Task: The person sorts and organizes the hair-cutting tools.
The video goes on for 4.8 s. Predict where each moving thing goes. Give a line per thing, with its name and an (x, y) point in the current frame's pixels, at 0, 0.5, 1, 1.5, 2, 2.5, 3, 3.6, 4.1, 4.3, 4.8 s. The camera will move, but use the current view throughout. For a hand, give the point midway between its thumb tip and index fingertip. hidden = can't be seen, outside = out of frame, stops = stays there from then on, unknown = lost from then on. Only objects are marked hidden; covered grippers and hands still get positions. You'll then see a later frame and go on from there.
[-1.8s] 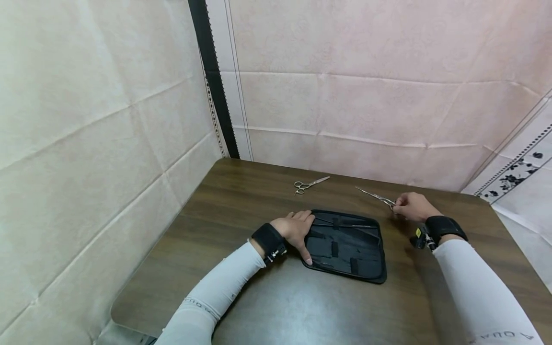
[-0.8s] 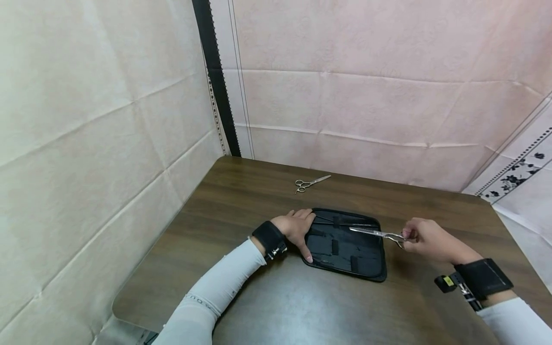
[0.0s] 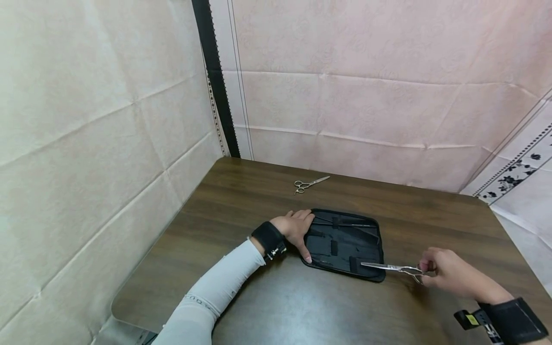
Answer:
silver thinning shears: (394, 268) (398, 271) (392, 269) (388, 269) (385, 269) (381, 269) (376, 268) (371, 268) (367, 267) stops
right hand: (419, 275) (422, 278) (416, 276) (412, 278) (409, 279) (403, 277) (400, 277) (393, 277) (391, 275) (390, 275) (386, 273)

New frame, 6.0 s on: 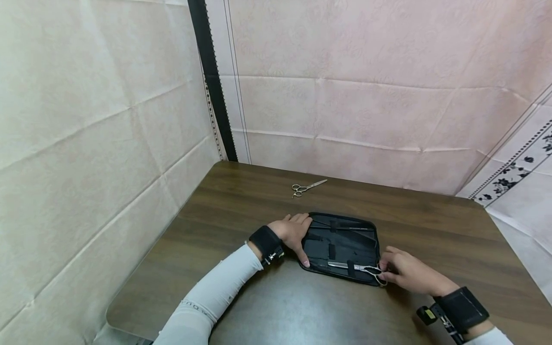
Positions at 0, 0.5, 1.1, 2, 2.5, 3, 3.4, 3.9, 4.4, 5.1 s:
silver thinning shears: (357, 267) (356, 267) (354, 266) (347, 266) (345, 266) stops
right hand: (379, 275) (377, 273) (374, 272) (367, 272) (366, 272) (362, 272) stops

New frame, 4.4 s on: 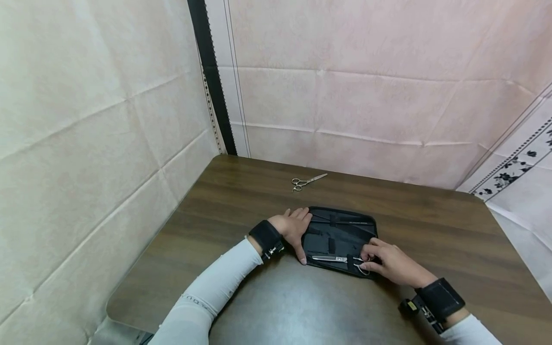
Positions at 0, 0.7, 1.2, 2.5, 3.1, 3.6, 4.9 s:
right hand: (360, 265) (362, 264) (366, 262) (364, 264) (365, 265) (371, 266) (372, 268)

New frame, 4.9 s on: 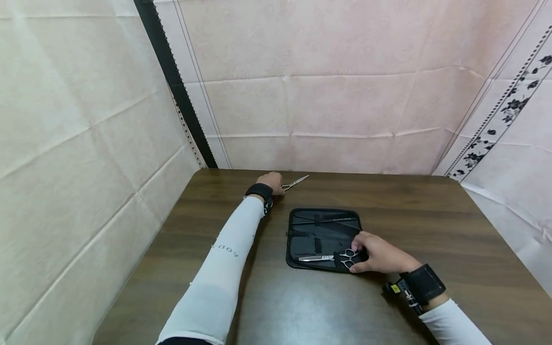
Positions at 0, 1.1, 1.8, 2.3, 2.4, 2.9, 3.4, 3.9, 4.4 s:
silver hair-cutting scissors: (292, 185) (289, 189) (292, 214) (281, 232) (280, 235) (282, 242) (284, 243) (287, 243) (292, 244)
left hand: (279, 191) (273, 195) (272, 222) (259, 239) (257, 241) (256, 245) (260, 245) (263, 245) (269, 246)

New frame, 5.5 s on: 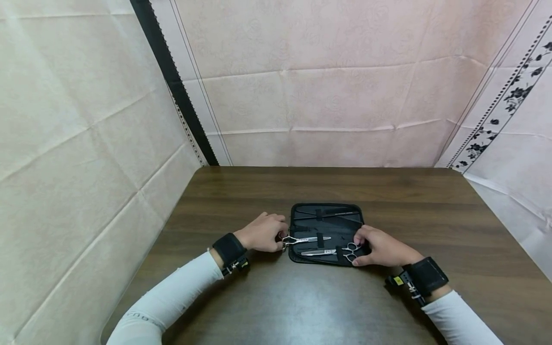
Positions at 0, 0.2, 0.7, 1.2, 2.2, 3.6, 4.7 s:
silver hair-cutting scissors: (305, 240) (306, 240) (308, 241) (312, 240) (317, 240) (327, 238) (328, 237)
left hand: (280, 242) (282, 242) (285, 242) (290, 242) (295, 242) (306, 241) (309, 241)

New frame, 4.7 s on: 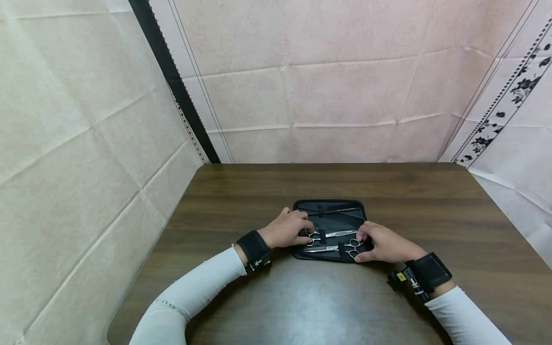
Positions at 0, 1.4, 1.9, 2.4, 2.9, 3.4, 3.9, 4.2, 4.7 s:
silver hair-cutting scissors: (329, 235) (303, 234) stops
black zippered tool case: (330, 231) (330, 231) (329, 232) (329, 232) (329, 230) (329, 219) (329, 214) stops
left hand: (311, 238) (294, 203) (294, 204) (295, 203) (295, 199) (297, 189) (298, 184) stops
right hand: (355, 251) (367, 211) (358, 206) (357, 207) (358, 204) (358, 195) (358, 192) (359, 190) (361, 187)

